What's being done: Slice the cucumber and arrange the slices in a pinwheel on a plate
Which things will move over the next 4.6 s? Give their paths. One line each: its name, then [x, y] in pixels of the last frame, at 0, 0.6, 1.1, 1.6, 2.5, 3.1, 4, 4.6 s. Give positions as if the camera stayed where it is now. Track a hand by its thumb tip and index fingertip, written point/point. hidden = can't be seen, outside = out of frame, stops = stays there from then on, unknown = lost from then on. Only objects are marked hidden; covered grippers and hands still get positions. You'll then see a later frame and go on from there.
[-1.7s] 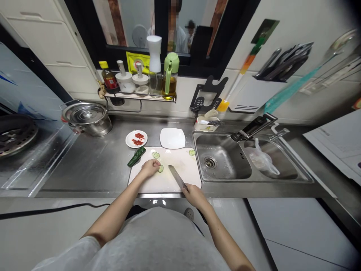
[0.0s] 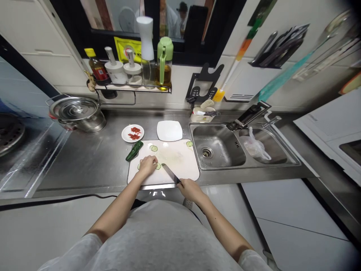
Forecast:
thin cucumber slice: [155, 148] [155, 148] [156, 160] [155, 160] [159, 166] stops
left hand: [156, 164]/[156, 163] [157, 163]/[157, 163] [154, 156]/[157, 155] [154, 158]/[156, 156] [157, 165]/[156, 165] stops

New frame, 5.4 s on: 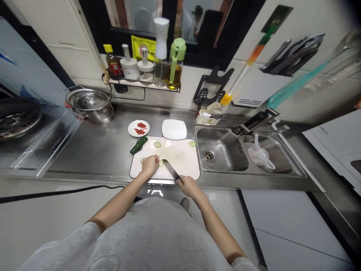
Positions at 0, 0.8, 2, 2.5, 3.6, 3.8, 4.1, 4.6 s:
kitchen knife with black handle: [175, 175] [180, 171] [183, 172] [183, 173] [177, 175] [172, 176] stops
thin cucumber slice: [160, 163] [151, 161] hidden hidden hidden hidden hidden hidden
thin cucumber slice: [158, 145] [158, 145] [158, 145] [162, 158] [159, 161] stops
left hand: [156, 162]/[158, 161] [149, 160]/[151, 159] [158, 154]/[160, 155] [161, 156]/[162, 155] [156, 159]/[157, 158] stops

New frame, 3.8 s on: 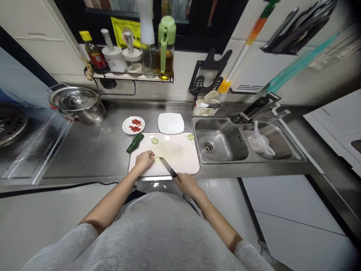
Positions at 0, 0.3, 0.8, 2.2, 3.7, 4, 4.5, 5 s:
kitchen knife with black handle: [172, 172] [171, 173] [169, 173] [178, 168] stops
thin cucumber slice: [157, 160] [157, 159] [157, 159] [158, 159] [143, 158] hidden hidden hidden
thin cucumber slice: [155, 141] [155, 141] [155, 141] [155, 141] [155, 141] [155, 141] [156, 143] [159, 156]
left hand: [152, 158]/[154, 156] [153, 158]/[155, 156] [153, 157]/[156, 157] [154, 160]/[156, 157] [144, 149]/[144, 146] [153, 141]/[155, 138] [154, 142]/[156, 141] [154, 156]/[156, 154]
right hand: [177, 177]/[177, 180] [176, 178]/[175, 180] [173, 177]/[173, 178] [179, 172]/[180, 174] [182, 172]/[183, 175] [184, 172]/[184, 175] [183, 172]/[184, 175] [181, 171]/[181, 174]

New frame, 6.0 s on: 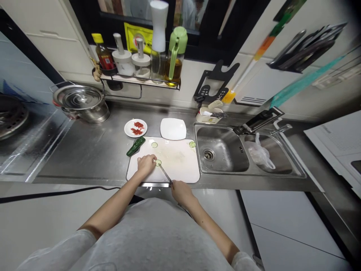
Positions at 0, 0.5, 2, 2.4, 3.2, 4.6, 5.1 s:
kitchen knife with black handle: [169, 179] [168, 177] [180, 171] [178, 171] [182, 173] [170, 177] [170, 176]
thin cucumber slice: [158, 163] [158, 163] [158, 166] [142, 163] stops
thin cucumber slice: [155, 145] [155, 145] [155, 145] [155, 145] [155, 145] [158, 161] [158, 162]
left hand: [154, 162]/[156, 160] [154, 162]/[156, 160] [156, 162]/[158, 161] [141, 160]/[143, 159] [154, 142]/[157, 143] [153, 160]/[156, 159] [154, 159]/[157, 159]
right hand: [173, 185]/[172, 186] [172, 183]/[171, 184] [182, 176]/[182, 178] [180, 175]/[181, 177] [183, 178]/[183, 180] [175, 183]/[174, 185] [174, 181]/[173, 181]

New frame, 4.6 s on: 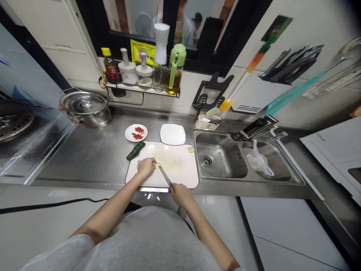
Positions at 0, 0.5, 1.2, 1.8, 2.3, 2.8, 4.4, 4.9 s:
kitchen knife with black handle: [169, 181] [169, 180] [167, 179] [172, 182] [180, 181] [193, 176] [199, 163] [196, 166]
thin cucumber slice: [157, 166] [157, 166] [157, 165] [159, 165] [155, 165] [142, 166] hidden hidden
left hand: [153, 164]/[156, 163] [153, 164]/[156, 163] [153, 164]/[156, 163] [155, 166]/[156, 164] [152, 163]/[152, 162] [138, 164]/[139, 163] unknown
right hand: [173, 187]/[172, 190] [173, 185]/[172, 186] [172, 185]/[171, 185] [174, 186]/[175, 188] [180, 182]/[181, 183] [193, 171]/[193, 172] [195, 155]/[196, 152] [187, 137]/[187, 136]

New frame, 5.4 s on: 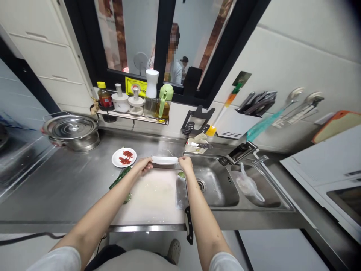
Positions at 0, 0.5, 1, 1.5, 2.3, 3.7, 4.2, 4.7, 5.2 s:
white square plate: [165, 160] [156, 190] [152, 197] stops
thin cucumber slice: [129, 197] [129, 197] [129, 197] [129, 197] [129, 197] [140, 201] [145, 196] [147, 188] [152, 183]
right hand: [180, 159]/[178, 160] [176, 194]/[171, 191] [171, 201]/[167, 198] [168, 205]/[166, 201] [167, 204]/[167, 198] [144, 196]/[142, 198] [149, 194]/[147, 196] [154, 191]/[152, 194] [156, 187]/[153, 188]

